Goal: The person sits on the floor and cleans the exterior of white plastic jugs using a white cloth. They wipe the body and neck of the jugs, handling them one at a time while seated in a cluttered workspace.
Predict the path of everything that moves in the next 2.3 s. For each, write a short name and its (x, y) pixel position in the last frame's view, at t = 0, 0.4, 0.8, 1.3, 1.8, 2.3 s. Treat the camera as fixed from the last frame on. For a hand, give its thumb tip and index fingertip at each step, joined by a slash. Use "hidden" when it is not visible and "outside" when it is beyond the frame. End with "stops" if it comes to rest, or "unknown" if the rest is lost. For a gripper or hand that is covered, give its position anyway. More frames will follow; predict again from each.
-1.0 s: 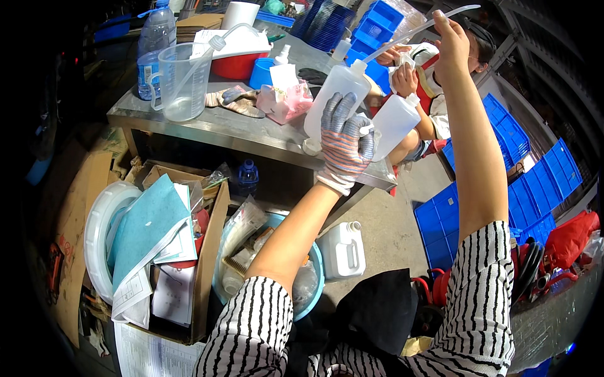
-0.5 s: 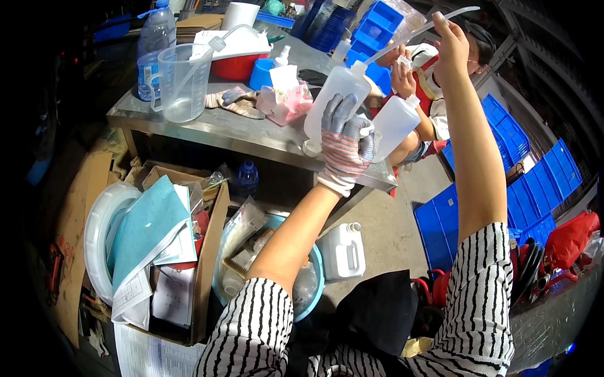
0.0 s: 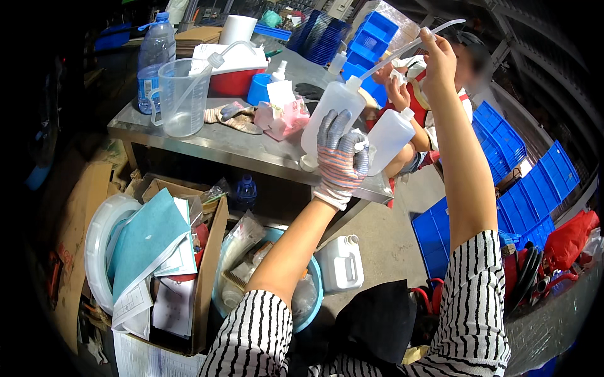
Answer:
translucent plastic tube: (411, 44) (410, 46) (417, 51) (426, 53) (379, 1) (232, 41)
left hand: (362, 147)/(361, 139) (362, 145)/(361, 138) (362, 148)/(359, 141) (363, 147)/(361, 140) (371, 150)/(369, 142) (383, 158)/(386, 137)
right hand: (424, 33)/(428, 36) (425, 33)/(428, 35) (435, 37)/(436, 43) (445, 42)/(448, 48) outside (233, 15)/(254, 10)

